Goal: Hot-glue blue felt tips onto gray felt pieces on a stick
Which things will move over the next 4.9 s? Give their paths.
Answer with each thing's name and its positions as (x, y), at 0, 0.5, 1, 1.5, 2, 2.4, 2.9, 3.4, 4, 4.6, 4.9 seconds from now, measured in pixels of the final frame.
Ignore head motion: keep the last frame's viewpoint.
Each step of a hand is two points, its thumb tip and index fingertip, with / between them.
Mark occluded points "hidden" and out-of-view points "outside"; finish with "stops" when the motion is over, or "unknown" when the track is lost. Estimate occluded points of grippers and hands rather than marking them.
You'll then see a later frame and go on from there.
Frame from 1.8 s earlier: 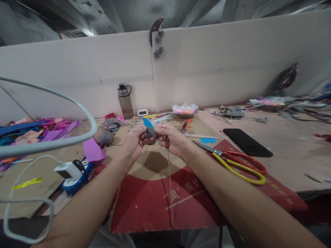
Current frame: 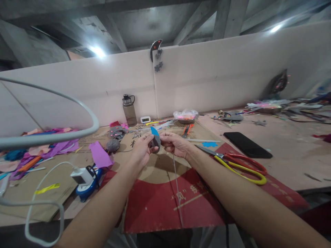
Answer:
gray crescent with blue tip and trailing yarn: (156, 138) (156, 138) (157, 140) (161, 139) (158, 136) (146, 131) (140, 132) (141, 132) (143, 132) stops
blue hot glue gun: hidden hidden hidden hidden hidden (181, 139) (174, 141) (174, 127) (163, 126) (160, 129) (160, 129)
left hand: (155, 134)/(155, 136) (157, 135)/(156, 136) (157, 133)/(158, 135) (160, 137)/(161, 135) (157, 133)/(155, 135) (143, 129)/(141, 130) (133, 128)/(132, 128) (134, 129)/(133, 128) (138, 128)/(137, 132) stops
right hand: (161, 137)/(164, 139) (160, 138)/(162, 139) (159, 136)/(163, 137) (160, 134)/(163, 136) (158, 135)/(161, 136) (157, 138)/(156, 142) (173, 145)/(179, 145) (173, 134)/(173, 131) (160, 135)/(159, 129) (159, 137)/(155, 129) (159, 137)/(156, 130)

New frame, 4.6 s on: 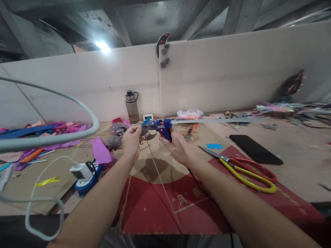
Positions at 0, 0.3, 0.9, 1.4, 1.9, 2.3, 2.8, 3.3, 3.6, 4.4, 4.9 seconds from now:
gray crescent with blue tip and trailing yarn: (145, 130) (145, 130) (146, 130) (145, 130) (145, 130) (145, 129) (145, 130) (151, 131) (156, 133) (158, 135) (158, 140)
blue hot glue gun: (163, 127) (164, 127) (166, 125) (163, 127) (167, 124) (172, 123) (175, 132) (188, 139) stops
left hand: (143, 126)/(141, 128) (142, 126)/(141, 128) (142, 126)/(140, 128) (142, 126)/(141, 128) (142, 126)/(141, 127) (141, 126)/(139, 128) (141, 127)/(139, 128) (148, 129)/(149, 129) (154, 131)/(152, 131) (155, 132)/(154, 133) (155, 133)/(158, 132)
right hand: (162, 136)/(158, 127) (162, 136)/(159, 128) (165, 135)/(162, 125) (162, 137)/(160, 128) (166, 134)/(163, 125) (168, 132)/(167, 124) (173, 138)/(176, 139) (156, 137)/(158, 134) (163, 133)/(163, 134) (165, 131)/(166, 133) (164, 134)/(165, 136)

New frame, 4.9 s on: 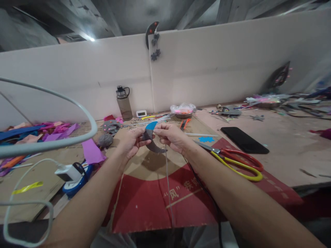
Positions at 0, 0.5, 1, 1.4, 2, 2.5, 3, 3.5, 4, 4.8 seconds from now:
gray crescent with blue tip and trailing yarn: (148, 136) (149, 137) (151, 136) (152, 137) (150, 135) (147, 132) (121, 124) (120, 123) (127, 122) (138, 125)
blue hot glue gun: (175, 134) (175, 134) (175, 134) (175, 134) (175, 134) (175, 134) (175, 134) (175, 134) (169, 135) (163, 120)
left hand: (146, 130)/(149, 128) (149, 129)/(148, 130) (155, 135)/(149, 130) (154, 133)/(154, 130) (154, 136)/(154, 134) (147, 129)/(146, 131) (117, 121)/(117, 122) (116, 120)/(114, 121) (124, 120)/(122, 121) (135, 123)/(133, 124)
right hand: (154, 130)/(156, 133) (152, 131)/(154, 132) (152, 130)/(154, 130) (153, 130)/(153, 131) (153, 132)/(151, 134) (151, 133)/(150, 133) (145, 143)/(143, 144) (147, 154)/(144, 165) (171, 141)/(174, 141) (158, 129)/(157, 126)

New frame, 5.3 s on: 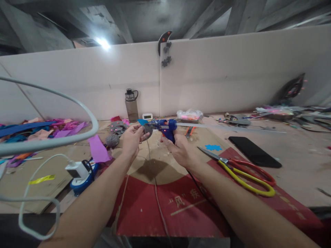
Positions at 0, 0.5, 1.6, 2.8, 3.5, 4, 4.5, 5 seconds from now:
blue hot glue gun: (168, 127) (166, 128) (170, 126) (178, 124) (169, 126) (171, 125) (171, 125) (172, 134)
right hand: (164, 137)/(163, 135) (163, 138)/(161, 135) (167, 136)/(164, 131) (172, 130)/(171, 129) (165, 135)/(166, 137) (167, 134)/(167, 135) (168, 134)/(168, 136) (170, 139)/(175, 142)

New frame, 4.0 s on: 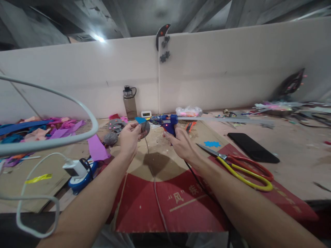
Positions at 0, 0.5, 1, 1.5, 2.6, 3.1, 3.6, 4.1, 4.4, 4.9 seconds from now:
gray crescent with blue tip and trailing yarn: (145, 126) (145, 126) (146, 126) (150, 126) (157, 131) (158, 131) (160, 133) stops
blue hot glue gun: (170, 122) (170, 122) (171, 131) (180, 135) hidden hidden hidden hidden hidden hidden
left hand: (142, 124)/(140, 124) (142, 124)/(140, 124) (144, 125)/(140, 124) (149, 127)/(148, 126) (154, 129)/(151, 129) (155, 130)/(153, 129) (155, 131)/(153, 129) (154, 130)/(154, 129) stops
right hand: (166, 131)/(166, 133) (166, 131)/(167, 133) (169, 136)/(174, 139) (153, 134)/(157, 130) (164, 126)/(160, 127) (163, 126)/(163, 130) (164, 128)/(165, 130) (164, 131)/(166, 129) (165, 131)/(166, 129) (165, 127)/(166, 130)

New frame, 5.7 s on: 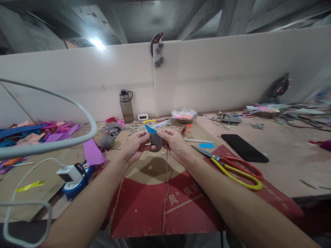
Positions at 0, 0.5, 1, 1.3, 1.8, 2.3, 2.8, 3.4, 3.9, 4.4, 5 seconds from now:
gray crescent with blue tip and trailing yarn: (155, 138) (155, 136) (153, 135) (153, 136) (156, 137) (153, 133) (151, 133) (133, 128) (138, 129) (138, 131) (134, 128)
left hand: (151, 134)/(153, 134) (153, 135)/(153, 132) (152, 134)/(149, 132) (153, 132)/(151, 132) (157, 135)/(154, 132) (153, 133)/(152, 132) (150, 131)/(148, 133) (129, 125)/(126, 127) (134, 127)/(131, 130) (135, 128)/(132, 131) (131, 127)/(128, 129)
right hand: (158, 132)/(159, 135) (160, 130)/(161, 135) (158, 132)/(158, 135) (157, 133)/(158, 135) (157, 132)/(157, 133) (157, 136)/(151, 134) (154, 139)/(146, 135) (163, 130)/(167, 134) (164, 133)/(167, 133) (160, 134)/(164, 137) (156, 143)/(159, 140)

